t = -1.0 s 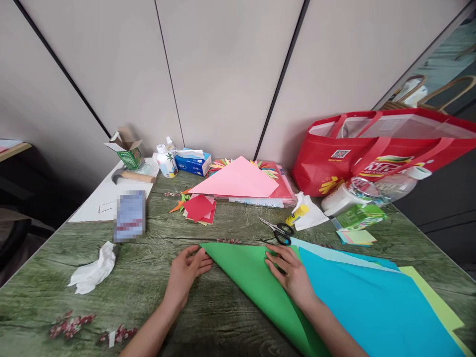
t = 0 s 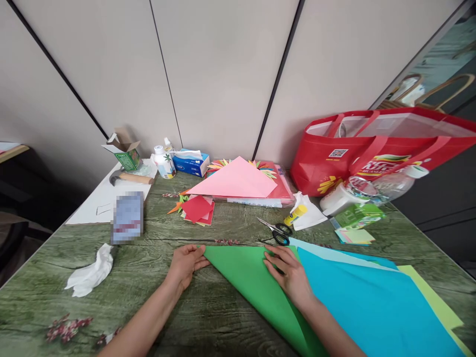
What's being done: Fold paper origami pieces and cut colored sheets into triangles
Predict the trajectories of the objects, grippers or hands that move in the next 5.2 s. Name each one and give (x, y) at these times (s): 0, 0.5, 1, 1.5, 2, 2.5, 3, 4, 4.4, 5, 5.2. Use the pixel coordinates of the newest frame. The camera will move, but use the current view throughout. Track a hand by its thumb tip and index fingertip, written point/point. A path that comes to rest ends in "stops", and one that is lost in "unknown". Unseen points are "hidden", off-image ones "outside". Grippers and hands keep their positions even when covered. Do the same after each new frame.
large folded green paper sheet: (266, 286) (266, 285) (267, 284) (268, 284) (268, 285) (266, 284) (265, 284) (268, 287) (274, 293) (271, 289) (271, 290)
left hand: (207, 247)/(202, 251) (209, 247)/(202, 251) (209, 247)/(204, 245) (211, 247)/(204, 246) (212, 250)/(206, 248) (217, 280)/(222, 263) (219, 288)/(224, 264) (219, 292)/(221, 261) (224, 263)/(219, 260) (231, 279)/(227, 250) (241, 286)/(227, 251)
right hand: (268, 263)/(263, 257) (268, 263)/(263, 257) (268, 263)/(264, 257) (268, 262)/(264, 257) (270, 262)/(263, 257) (271, 262)/(264, 255) (270, 262)/(264, 255) (270, 262)/(264, 256) (267, 265)/(265, 265) (246, 269)/(259, 263) (246, 269)/(260, 267)

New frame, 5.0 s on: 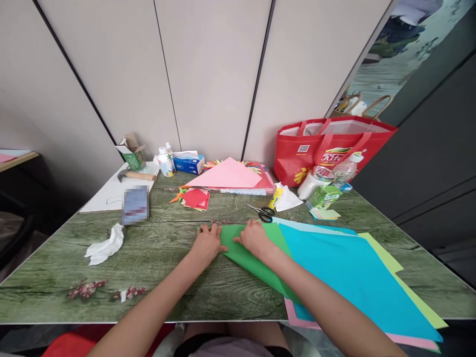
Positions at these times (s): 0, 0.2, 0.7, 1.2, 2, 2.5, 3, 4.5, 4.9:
left hand: (224, 249)/(221, 228) (232, 253)/(220, 228) (238, 263)/(221, 229) (235, 277)/(220, 232) (240, 264)/(221, 228) (239, 264)/(222, 229) (231, 262)/(227, 242) (206, 232)/(207, 226) (204, 230)/(200, 216)
right hand: (236, 240)/(247, 236) (236, 240)/(248, 239) (230, 249)/(231, 253) (235, 264)/(234, 267) (272, 295)/(279, 307) (285, 306)/(289, 316) (234, 264)/(236, 272) (238, 271)/(239, 277) (238, 275)/(238, 280)

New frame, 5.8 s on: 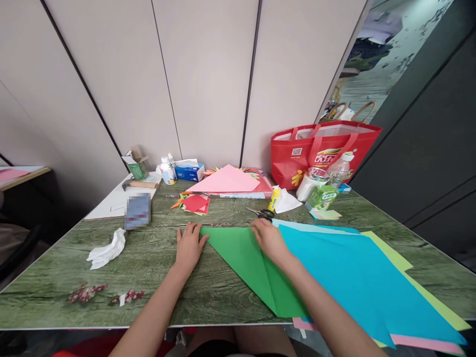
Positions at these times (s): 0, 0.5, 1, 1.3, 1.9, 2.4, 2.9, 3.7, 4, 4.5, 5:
large folded green paper sheet: (254, 259) (244, 255) (236, 259) (217, 247) (217, 246) (221, 218) (225, 201) (208, 194) (201, 192) (188, 189) (200, 203)
black-handled scissors: (263, 213) (256, 214) (256, 207) (280, 233) (292, 255) (260, 231) (263, 219) (264, 219) (261, 225) (249, 228) (244, 229)
left hand: (205, 235)/(202, 226) (195, 224)/(193, 224) (196, 225)/(191, 222) (171, 221)/(168, 219) (182, 223)/(178, 219) (180, 199)/(174, 196) (223, 214)/(223, 213) (218, 212)/(217, 213) (214, 209)/(211, 209) (209, 205)/(207, 208) (224, 215)/(227, 220)
right hand: (256, 230)/(250, 229) (256, 215)/(254, 212) (255, 207)/(255, 205) (268, 229)/(272, 228) (283, 250)/(282, 249) (246, 222)/(242, 222) (253, 206)/(254, 211) (263, 200)/(255, 207) (257, 203)/(249, 211) (241, 221)/(238, 221) (225, 227)/(238, 224)

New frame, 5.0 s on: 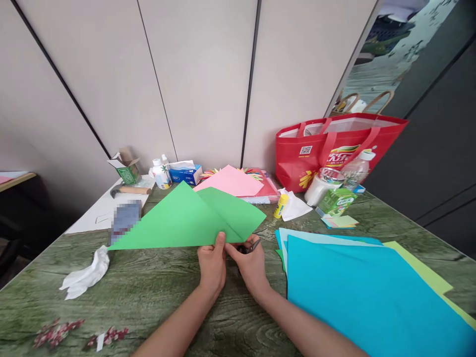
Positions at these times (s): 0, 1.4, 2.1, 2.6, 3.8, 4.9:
large folded green paper sheet: (195, 217) (193, 208) (155, 156) (202, 193) (213, 194) (219, 196)
black-handled scissors: (248, 247) (248, 253) (250, 252) (247, 256) (234, 253) (240, 251)
left hand: (225, 232)/(228, 236) (217, 226)/(215, 226) (196, 192)/(190, 196) (213, 210)/(204, 207) (217, 213)/(213, 213) (228, 217)/(223, 217)
right hand: (226, 245)/(241, 240) (234, 245)/(236, 236) (240, 238)/(235, 238) (237, 235)/(228, 252) (233, 260)/(221, 250) (230, 253)/(226, 244)

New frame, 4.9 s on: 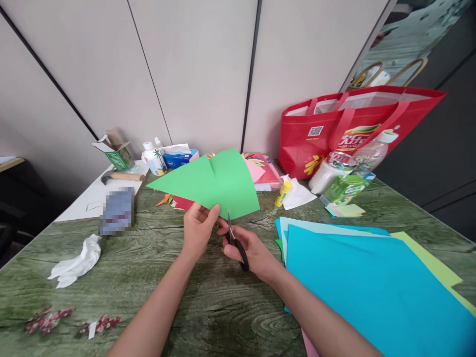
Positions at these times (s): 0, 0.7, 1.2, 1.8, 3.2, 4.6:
right hand: (223, 248)/(220, 236) (222, 257)/(218, 241) (221, 257)/(217, 241) (221, 256)/(217, 242) (217, 251)/(220, 245) (218, 250)/(220, 248)

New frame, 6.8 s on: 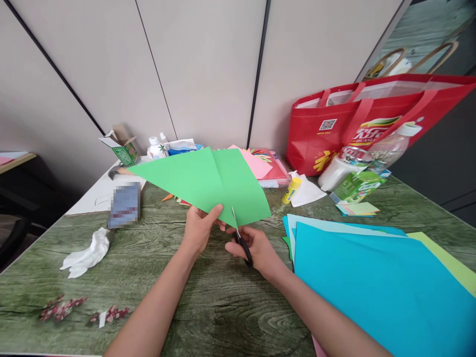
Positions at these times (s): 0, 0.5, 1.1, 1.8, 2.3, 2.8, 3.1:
left hand: (226, 207)/(221, 205) (229, 211)/(224, 205) (230, 211)/(224, 206) (231, 212)/(226, 208) (231, 212)/(229, 211) (234, 214)/(232, 212) (234, 215)/(231, 213)

